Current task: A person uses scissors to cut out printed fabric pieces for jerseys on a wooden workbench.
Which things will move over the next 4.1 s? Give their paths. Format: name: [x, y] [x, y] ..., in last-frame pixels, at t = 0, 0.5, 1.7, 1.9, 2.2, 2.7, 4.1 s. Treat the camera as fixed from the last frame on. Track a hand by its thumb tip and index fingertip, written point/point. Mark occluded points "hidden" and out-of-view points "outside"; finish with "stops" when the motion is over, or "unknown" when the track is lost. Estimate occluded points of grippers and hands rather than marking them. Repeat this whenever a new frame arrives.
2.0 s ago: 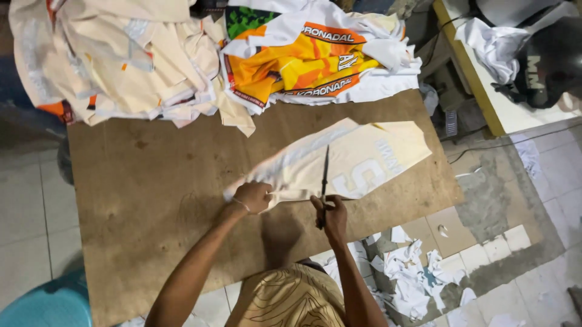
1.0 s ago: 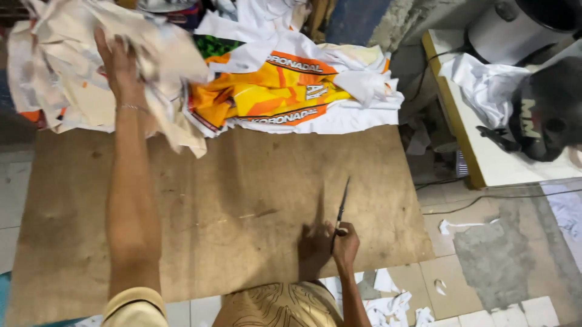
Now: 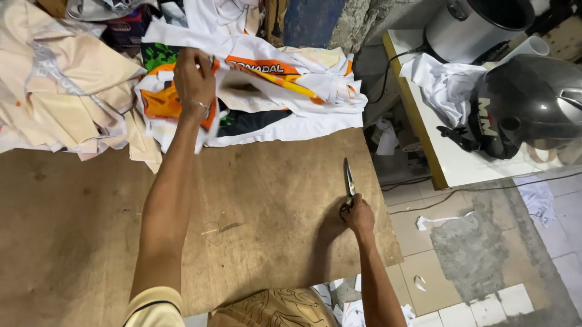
orange and white printed jersey fabric sheet: [241, 89] [257, 158] [246, 191] [241, 200] [238, 217] [233, 233] [230, 208]
left hand: [203, 58]/[203, 62] [191, 204]/[199, 197] [100, 302]/[93, 306] outside outside outside [182, 199]/[168, 183]
right hand: [344, 212]/[353, 204] [309, 174]/[283, 172] [355, 246]/[357, 250] [365, 279]/[368, 285] outside outside [273, 202]/[280, 184]

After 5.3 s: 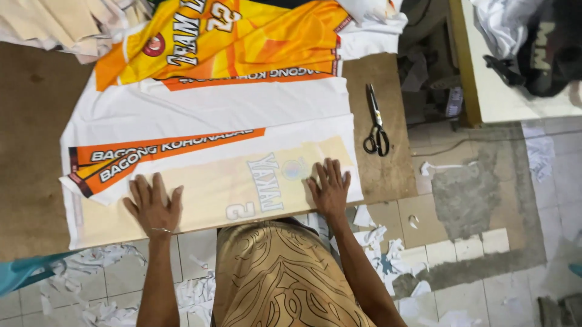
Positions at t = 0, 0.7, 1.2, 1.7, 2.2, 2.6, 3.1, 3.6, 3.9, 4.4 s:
orange and white printed jersey fabric sheet: [223, 127] [211, 116] [215, 107] [212, 117] [215, 120] [214, 138] [218, 135] [216, 126] [218, 133] [217, 132]
left hand: [182, 189]/[158, 173] [174, 160]/[153, 143] [156, 167]/[154, 163] [151, 177]/[150, 176] [79, 201]/[80, 208] [91, 234]/[68, 233] [145, 144]/[133, 130] [165, 150]/[158, 143] [222, 185]/[221, 174] [137, 148]/[120, 123]
right hand: [305, 179]/[315, 162] [306, 155]/[314, 137] [300, 157]/[301, 150] [304, 166]/[305, 164] [349, 169]/[355, 171] [355, 198]/[368, 192] [307, 131]/[310, 119] [308, 121]/[313, 112] [255, 172]/[258, 169] [258, 156]/[260, 136]

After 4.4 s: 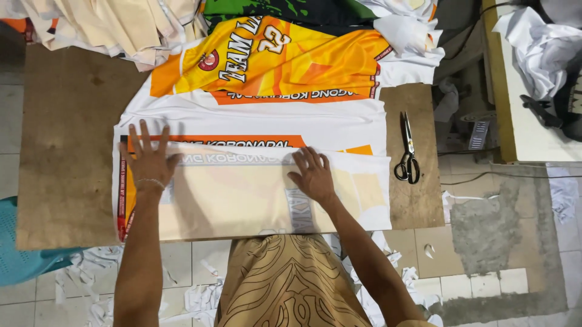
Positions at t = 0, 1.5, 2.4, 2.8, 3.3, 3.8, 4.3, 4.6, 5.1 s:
left hand: [180, 153]/[168, 128] [137, 152]/[138, 139] [134, 142]/[131, 138] [179, 139]/[175, 130] [226, 153]/[224, 145] [181, 138]/[179, 136] [180, 134]/[180, 132] [172, 142]/[171, 134] [131, 127]/[131, 123]
right hand: [290, 172]/[294, 153] [381, 140]/[382, 136] [388, 143]/[391, 143] [336, 136]/[336, 131] [329, 142]/[330, 139] [333, 131]/[336, 128] [331, 123]/[335, 122] [314, 136]/[324, 129] [297, 163]/[314, 141]

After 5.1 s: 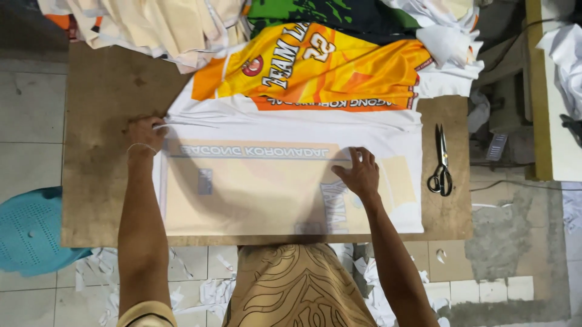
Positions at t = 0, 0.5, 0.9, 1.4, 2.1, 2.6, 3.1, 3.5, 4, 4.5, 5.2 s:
black-handled scissors: [441, 162] [441, 162] [441, 162] [441, 162] [439, 163] [440, 163] [441, 162] [436, 156] [437, 158] [429, 224] [382, 250]
orange and white printed jersey fabric sheet: [291, 147] [282, 148] [275, 153] [294, 152] [308, 142] [323, 149] [323, 147] [323, 147] [323, 147] [342, 160] [407, 186]
left hand: [166, 127]/[166, 122] [165, 122]/[162, 122] [197, 153]/[183, 139] [237, 160]/[223, 144] [392, 133]/[393, 129] [399, 137]/[399, 136] [397, 143]/[397, 135] [407, 225]/[403, 219] [401, 231]/[403, 229] [423, 219]/[420, 214] [366, 224]/[365, 196]
right hand: [332, 169]/[349, 148] [328, 172]/[344, 149] [333, 175]/[350, 154] [435, 200]/[444, 193] [435, 184]/[442, 184] [436, 183]/[445, 185] [436, 183]/[445, 185] [431, 178]/[442, 178] [431, 179]/[441, 179] [422, 242]/[430, 237] [376, 270]/[382, 266]

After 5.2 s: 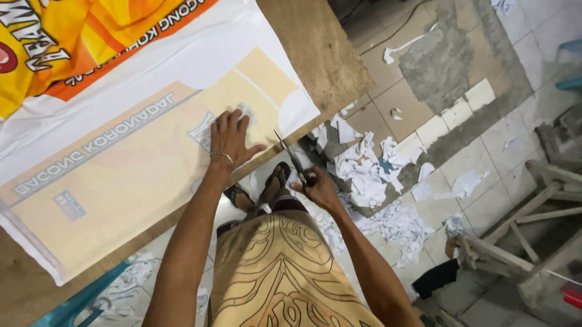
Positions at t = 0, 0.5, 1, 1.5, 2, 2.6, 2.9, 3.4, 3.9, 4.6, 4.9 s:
black-handled scissors: [295, 161] [294, 154] [287, 154] [272, 142] [268, 139] [264, 124] [261, 117] [271, 109] [322, 109] [323, 93] [322, 92]
small white fabric offcut: hidden hidden [294, 116] [294, 116] [294, 116] [294, 116] [294, 116] [294, 116] [315, 155] hidden hidden
left hand: [263, 147]/[246, 120] [263, 149]/[245, 122] [264, 149]/[245, 121] [261, 147]/[243, 115] [237, 123]/[246, 111] [227, 113]/[247, 104] [223, 112]/[243, 96] [220, 114]/[238, 92] [307, 163]/[304, 158] [281, 124]/[278, 106] [283, 120]/[278, 108]
right hand: [290, 185]/[303, 175] [289, 175]/[298, 169] [283, 180]/[289, 175] [253, 159]/[271, 164] [246, 144]/[261, 160] [237, 118]/[249, 141] [238, 110]/[244, 132] [250, 99]/[254, 123] [311, 122]/[322, 122] [327, 122]/[331, 106] [333, 115]/[330, 105]

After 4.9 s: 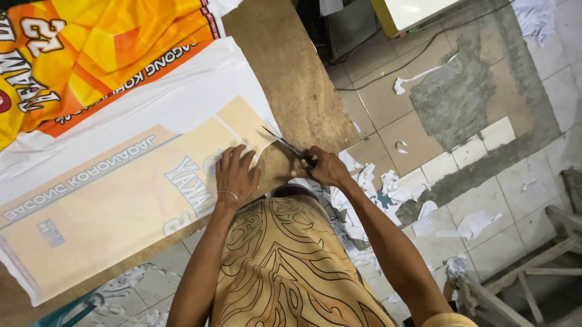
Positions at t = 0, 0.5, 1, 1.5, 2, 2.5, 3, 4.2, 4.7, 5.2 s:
black-handled scissors: [293, 150] [280, 140] [266, 128] [260, 120] [309, 92] [282, 75] [265, 77] [226, 106] [214, 122] [209, 143]
left hand: [258, 168]/[254, 154] [260, 164]/[253, 147] [266, 170]/[260, 145] [267, 167]/[256, 153] [287, 146]/[271, 126] [293, 143]/[276, 131] [293, 140]/[275, 129] [293, 142]/[271, 119] [226, 176]/[213, 166] [212, 178]/[209, 162]
right hand: [304, 172]/[305, 159] [294, 166]/[293, 154] [277, 149]/[279, 138] [270, 139]/[272, 132] [317, 105]/[317, 96] [295, 83]/[293, 68] [286, 80]/[279, 66] [247, 116]/[242, 97] [233, 141]/[236, 116] [220, 162]/[229, 146]

